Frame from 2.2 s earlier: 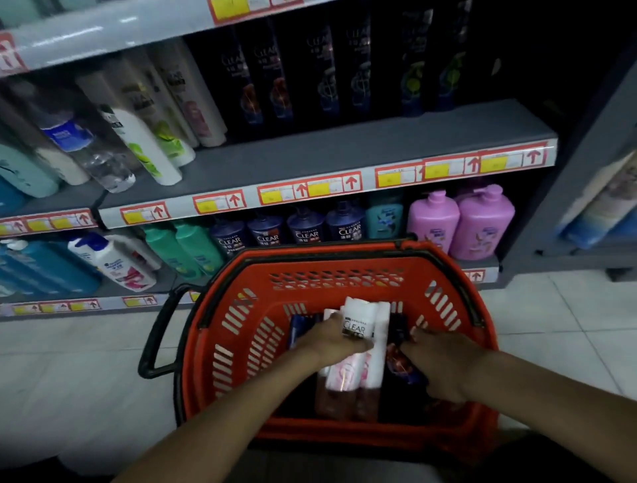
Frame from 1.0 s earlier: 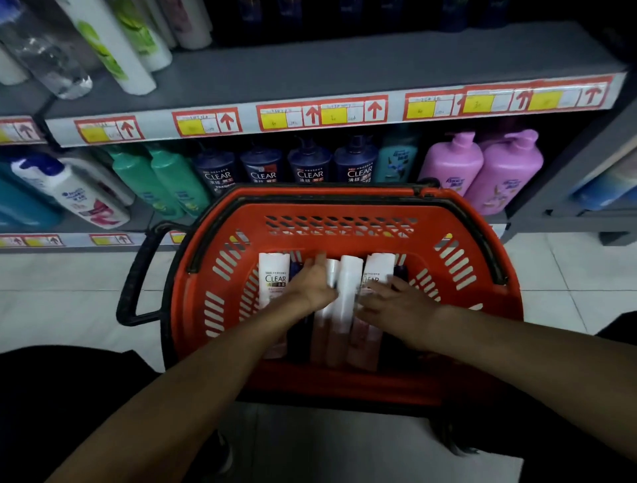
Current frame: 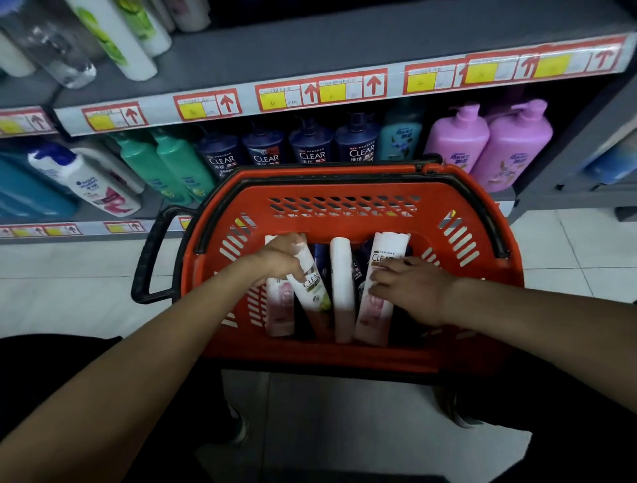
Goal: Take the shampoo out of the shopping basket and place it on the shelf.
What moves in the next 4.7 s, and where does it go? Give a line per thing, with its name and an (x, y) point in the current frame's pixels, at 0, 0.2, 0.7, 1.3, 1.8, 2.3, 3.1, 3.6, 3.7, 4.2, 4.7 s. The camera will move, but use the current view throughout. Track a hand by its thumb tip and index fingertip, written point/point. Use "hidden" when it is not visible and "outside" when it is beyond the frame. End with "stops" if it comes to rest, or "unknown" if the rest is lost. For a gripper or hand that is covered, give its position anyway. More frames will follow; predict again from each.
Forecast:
white Clear shampoo bottle with green label: (312, 286) (309, 287) (292, 238) (301, 210) (320, 205) (287, 168) (80, 57) outside outside (66, 1) (70, 20)
white Clear shampoo bottle with pink label: (380, 287) (382, 289) (338, 313) stops
left hand: (305, 278)/(305, 246) (303, 289)/(303, 252) (285, 231)/(279, 184) (296, 128)/(262, 172) (254, 139)/(258, 164) (233, 125)/(244, 143) (32, 26)/(59, 36) (53, 41)/(39, 16) (58, 42)/(47, 22) (74, 55)/(62, 37) (72, 87)/(42, 49)
right hand: (400, 300)/(371, 289) (401, 298)/(372, 285) (328, 283)/(317, 235) (308, 242)/(309, 209) (332, 222)/(299, 212) (275, 191)/(275, 163) (105, 123)/(110, 97) (67, 50)/(75, 15) (71, 53)/(81, 20) (83, 62)/(105, 37) (91, 66)/(109, 11)

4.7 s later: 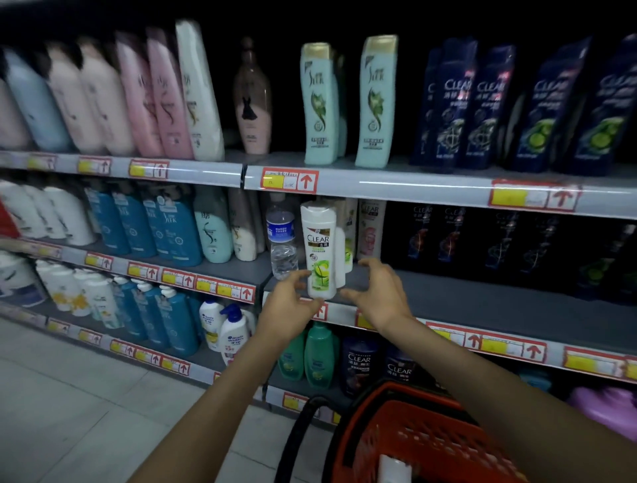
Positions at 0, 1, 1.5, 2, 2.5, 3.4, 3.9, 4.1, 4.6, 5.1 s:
white Clear shampoo bottle with pink label: outside outside outside outside (502, 462) (572, 424) (523, 382) (476, 341) (401, 253) (376, 229)
left hand: (321, 300)/(310, 273) outside/(462, 445) outside outside (519, 445)/(488, 440) (476, 386)/(483, 397) (499, 403)/(501, 393) (471, 373)/(462, 349) (395, 282)/(388, 261) (369, 264)/(359, 246)
right hand: (339, 291)/(359, 264) outside outside outside outside/(520, 467) (571, 436)/(529, 416) (516, 390)/(482, 369) (470, 357)/(458, 337) (399, 275)/(400, 258) (375, 248)/(377, 241)

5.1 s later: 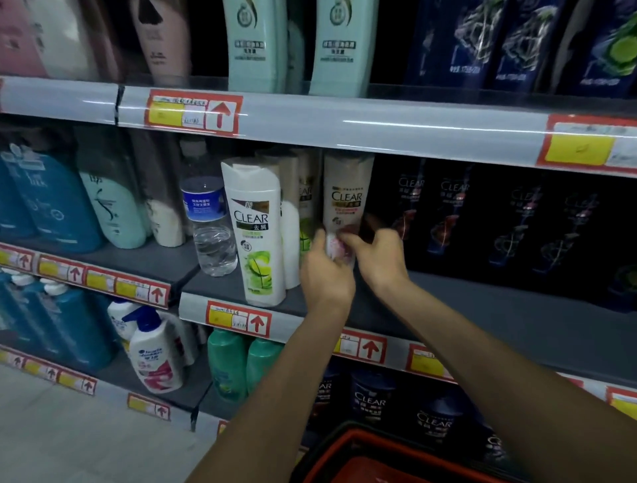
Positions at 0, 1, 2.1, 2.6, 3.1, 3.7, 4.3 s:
white Clear shampoo bottle with pink label: (345, 207) (346, 221) stops
left hand: (334, 256)/(322, 230) (402, 351)/(361, 263) outside outside outside outside (447, 463)/outside
right hand: (343, 235)/(346, 224) (417, 345)/(441, 249) outside outside outside outside outside

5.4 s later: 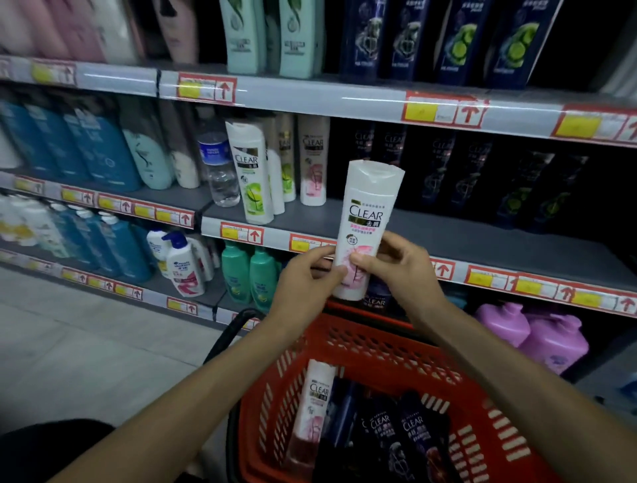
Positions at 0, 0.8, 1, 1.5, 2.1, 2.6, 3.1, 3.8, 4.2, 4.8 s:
white Clear shampoo bottle with pink label: (364, 229) (310, 165) (309, 162) (304, 168) stops
white Clear shampoo bottle with pink label: (312, 413) (312, 413) (312, 413) (312, 413) (312, 413) (317, 406) (299, 415) (337, 399) (359, 364) (368, 334)
left hand: (346, 267)/(346, 248) (297, 195)/(300, 183) (296, 203)/(299, 183) (306, 227)/(295, 196) (338, 287)/(319, 227) (350, 404)/(334, 350) (337, 409)/(299, 385) (377, 399)/(345, 373) (389, 363)/(376, 338) (384, 294)/(376, 307)
right hand: (356, 258)/(359, 234) (295, 183)/(310, 170) (296, 182)/(312, 174) (312, 215)/(330, 189) (360, 316)/(377, 242) (399, 449)/(390, 358) (436, 470)/(406, 417) (435, 460)/(412, 413) (386, 429)/(383, 395) (368, 379)/(375, 326)

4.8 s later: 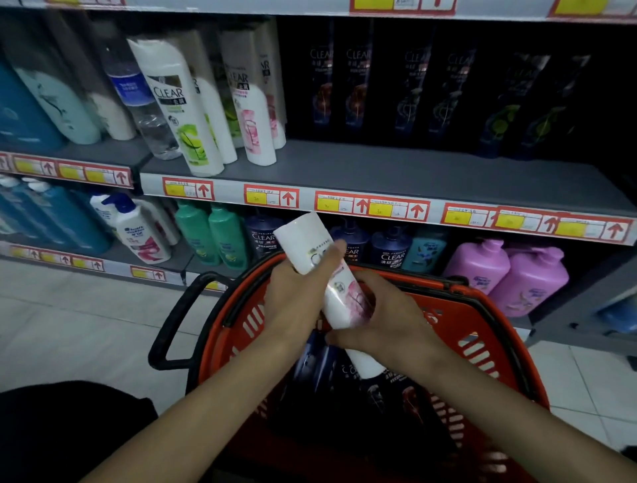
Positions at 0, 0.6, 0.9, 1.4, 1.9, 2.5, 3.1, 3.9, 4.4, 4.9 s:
white Clear shampoo bottle with pink label: (333, 291) (375, 265) (336, 238) (262, 151) (250, 99) (246, 114) (241, 122) stops
left hand: (343, 246)/(337, 261) (302, 226)/(325, 269) (314, 230)/(322, 233) (241, 174)/(242, 157) (210, 151)/(205, 107) (233, 167)/(223, 117) (237, 186)/(225, 145) (330, 327)/(320, 268) (349, 403)/(347, 353) (376, 375)/(413, 363)
right hand: (330, 341)/(337, 283) (380, 304)/(349, 282) (310, 285)/(324, 240) (224, 200)/(257, 145) (227, 149)/(243, 106) (235, 158)/(254, 123) (254, 171)/(277, 127) (367, 364)/(370, 280) (448, 426)/(428, 388) (483, 447)/(456, 414)

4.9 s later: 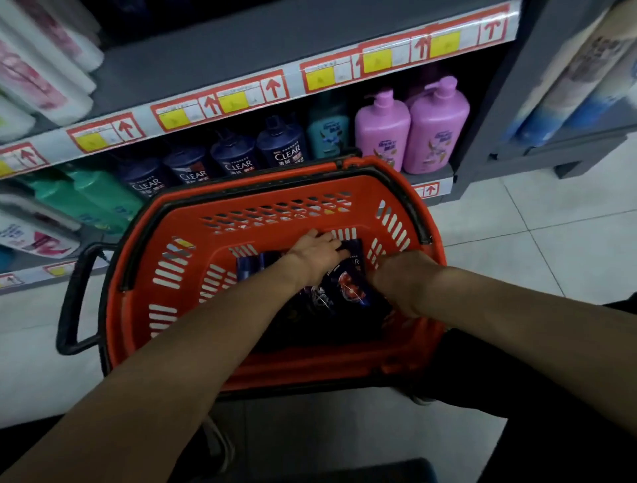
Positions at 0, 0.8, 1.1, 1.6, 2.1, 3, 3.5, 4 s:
dark blue Clear shampoo bottle with red emblem: (347, 286) (299, 275) (228, 251) (190, 215) (196, 202) (151, 131) (65, 1) outside
left hand: (312, 274)/(346, 250) (292, 284)/(281, 244) (235, 249)/(222, 214) (180, 198)/(162, 187) (146, 144)/(156, 162) (188, 137)/(171, 114) (102, 51)/(73, 34) (105, 66)/outside
right hand: (400, 300)/(379, 281) (357, 262)/(350, 251) (280, 267)/(275, 216) (206, 277)/(234, 217) (207, 241)/(203, 213) (139, 199)/(155, 132) (103, 112)/(117, 79) (93, 24)/(114, 1)

